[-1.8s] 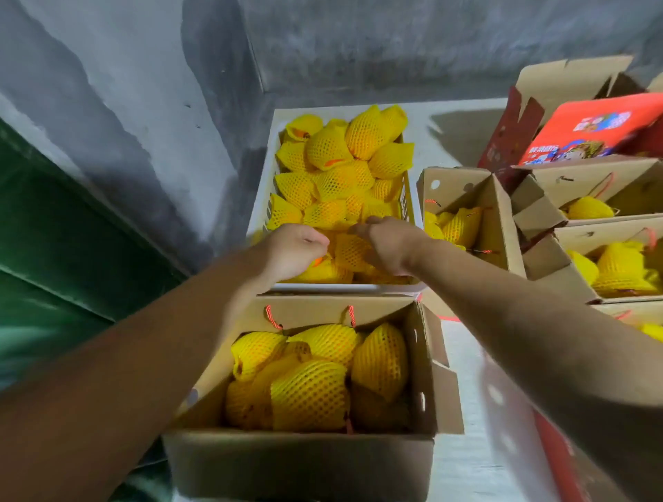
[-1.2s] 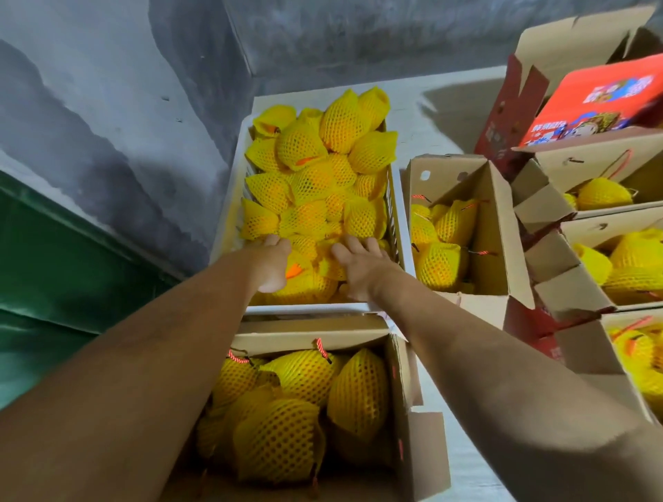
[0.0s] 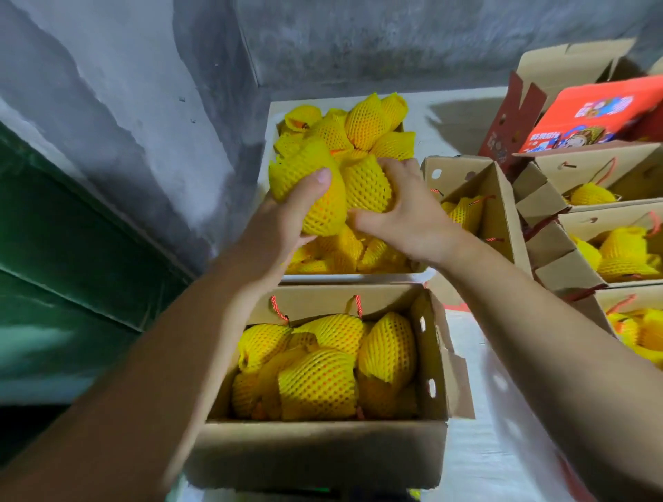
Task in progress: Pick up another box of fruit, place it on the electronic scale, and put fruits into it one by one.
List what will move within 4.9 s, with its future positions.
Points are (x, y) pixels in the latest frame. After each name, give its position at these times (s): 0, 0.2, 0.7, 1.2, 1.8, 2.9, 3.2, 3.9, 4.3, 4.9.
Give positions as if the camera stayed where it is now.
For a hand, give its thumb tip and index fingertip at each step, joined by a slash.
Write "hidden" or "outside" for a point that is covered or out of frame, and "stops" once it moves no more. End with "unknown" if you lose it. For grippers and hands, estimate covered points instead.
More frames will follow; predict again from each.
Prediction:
fruit in yellow foam net: (309, 188) (261, 218) (234, 344) (255, 358) stops
fruit in yellow foam net: (366, 186) (336, 226) (302, 416) outside outside (283, 481) (357, 419) (332, 335) stops
left hand: (327, 176)/(319, 171) (243, 211)/(248, 206) (154, 443)/(210, 349) outside/(213, 460) outside outside outside outside/(138, 489) outside outside
right hand: (345, 217)/(361, 169) (296, 265)/(324, 212) (255, 459)/(274, 392) outside outside outside outside/(318, 461) (330, 492)/(373, 403) outside/(247, 470) outside/(223, 487)

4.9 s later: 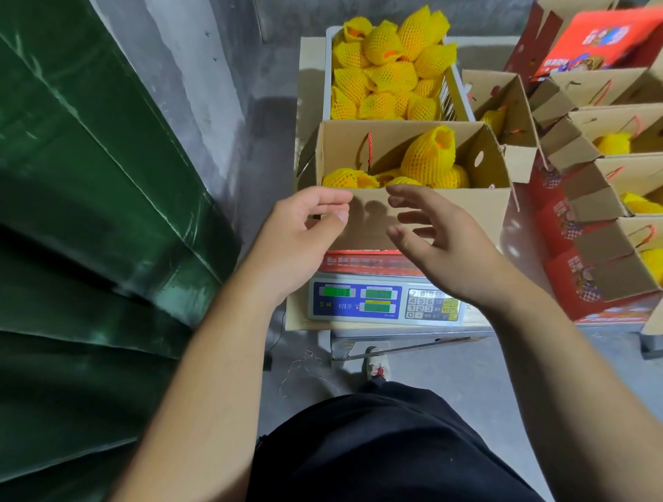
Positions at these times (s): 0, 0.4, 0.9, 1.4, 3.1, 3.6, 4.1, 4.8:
fruit in yellow foam net: hidden hidden (413, 74) (382, 117) (404, 106) (396, 80) (329, 140) (355, 155)
fruit in yellow foam net: hidden hidden (419, 116) (419, 116) (419, 116) (419, 123) (455, 95) (400, 169)
left hand: (344, 207)/(354, 191) (369, 156)/(380, 139) (407, 83)/(416, 74) (387, 121)/(379, 92) (429, 97)/(404, 75) (421, 28)/(396, 36) (343, 79)/(329, 100) (366, 202)/(364, 151)
right hand: (391, 227)/(389, 187) (439, 164)/(459, 132) (458, 89)/(448, 79) (438, 140)/(416, 100) (429, 128)/(415, 96) (429, 120)/(422, 95) (463, 49)/(461, 58) (388, 161)/(381, 157)

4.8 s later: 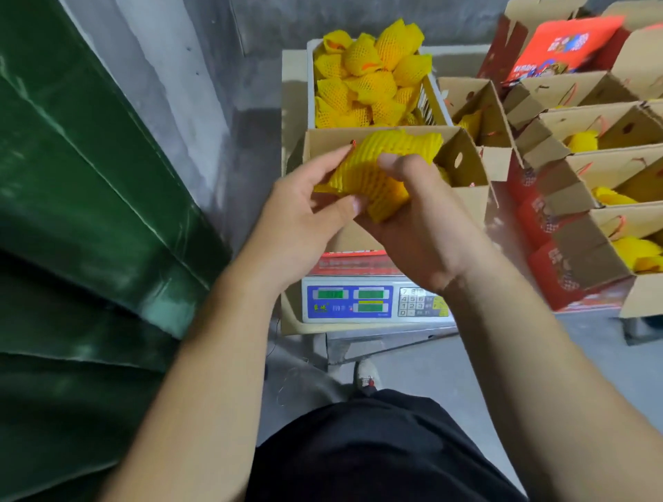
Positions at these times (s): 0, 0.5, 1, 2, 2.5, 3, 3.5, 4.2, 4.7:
fruit in yellow foam net: (343, 159) (358, 170) stops
fruit in yellow foam net: (385, 171) (419, 185) (420, 176) (450, 147) (433, 186) stops
fruit in yellow foam net: (362, 56) (362, 56) (362, 56) (362, 56) (362, 56) (362, 56) (362, 56) (361, 57) (355, 92)
left hand: (355, 203)/(350, 155) (357, 206)/(368, 166) (369, 202)/(369, 167) (356, 179)/(360, 164) (379, 158)/(387, 143) (386, 127)/(396, 115) (369, 90)/(376, 91) (383, 78)/(377, 43) (368, 81)/(352, 57)
right hand: (374, 163)/(367, 161) (388, 190)/(396, 168) (409, 172)/(404, 163) (454, 145)/(472, 127) (449, 167)/(456, 134) (459, 114)/(454, 105) (418, 144)/(415, 130) (423, 124)/(424, 139) (423, 125)/(424, 141)

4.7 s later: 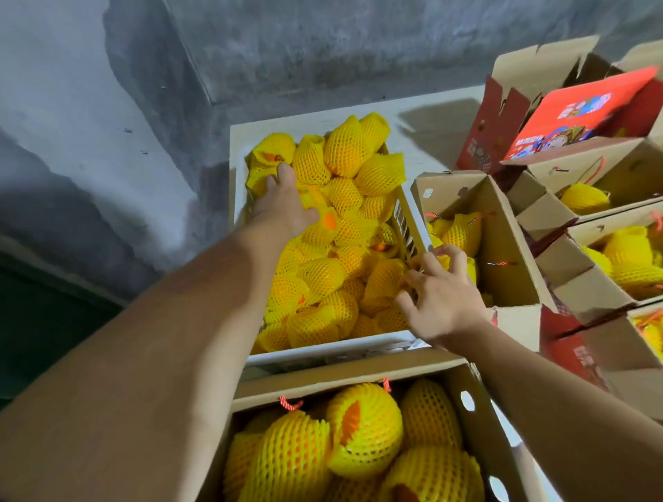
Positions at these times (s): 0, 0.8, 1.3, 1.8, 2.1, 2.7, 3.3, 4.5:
fruit in yellow foam net: (306, 212) (284, 321) (310, 455) outside outside outside (421, 423) (442, 419)
left hand: (316, 213)/(291, 179) (303, 320)/(267, 277) outside/(261, 403) outside outside unknown
right hand: (401, 289)/(407, 291) (399, 310)/(392, 290) outside/(286, 469) outside outside unknown

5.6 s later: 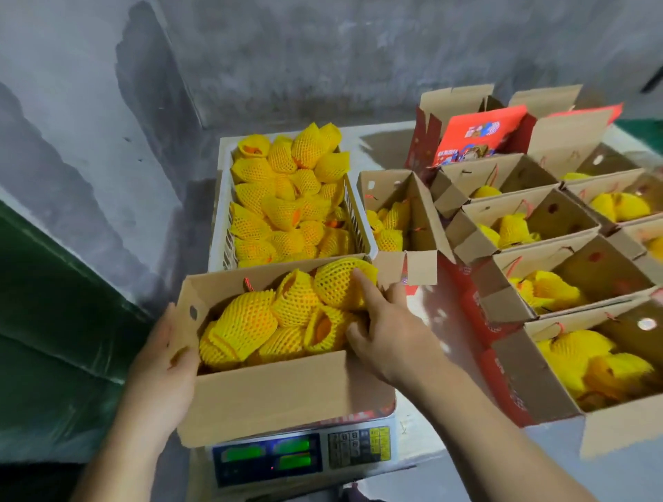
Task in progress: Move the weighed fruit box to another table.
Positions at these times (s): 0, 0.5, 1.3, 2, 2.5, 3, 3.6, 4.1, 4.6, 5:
cardboard fruit box: (282, 347) (277, 347) outside outside outside outside outside outside outside outside
cardboard fruit box: (644, 248) (644, 248) (644, 248) (644, 248) (644, 248) (644, 248) outside outside outside outside
left hand: (193, 338)/(179, 297) (182, 342)/(178, 357) (635, 304)/(583, 338) outside outside outside outside outside outside outside

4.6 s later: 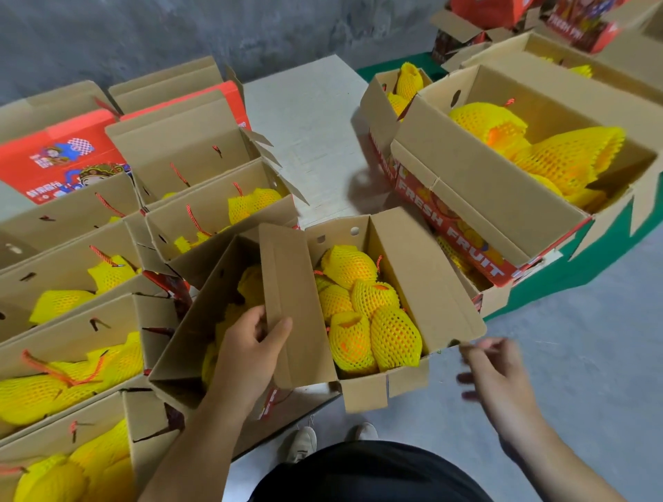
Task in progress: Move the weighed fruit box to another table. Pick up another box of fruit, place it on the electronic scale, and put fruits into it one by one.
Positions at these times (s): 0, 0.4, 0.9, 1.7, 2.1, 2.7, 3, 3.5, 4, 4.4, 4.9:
cardboard fruit box: (363, 305) (354, 327) (358, 315) (388, 267) (386, 271) (367, 255) (362, 261) stops
cardboard fruit box: (212, 321) (212, 321) (212, 321) (212, 321) (212, 321) (245, 322) (249, 330) (213, 372) (209, 405) (217, 427) outside
left hand: (290, 316)/(281, 304) (285, 359)/(283, 354) (290, 334)/(295, 329) (325, 251)/(332, 256) (340, 272)/(348, 291) (259, 343)/(256, 367) (278, 341)/(279, 343) (230, 414)/(167, 393) (254, 427)/(248, 429) (226, 468)/(212, 435) outside
right hand: (460, 347)/(465, 345) (420, 346)/(447, 317) (415, 311)/(402, 313) (456, 307)/(441, 312) (447, 311)/(446, 307) (420, 277)/(423, 283) (375, 311)/(406, 324) (263, 375)/(284, 343) (285, 297)/(288, 245) (287, 260)/(288, 261) (61, 254)/(58, 277)

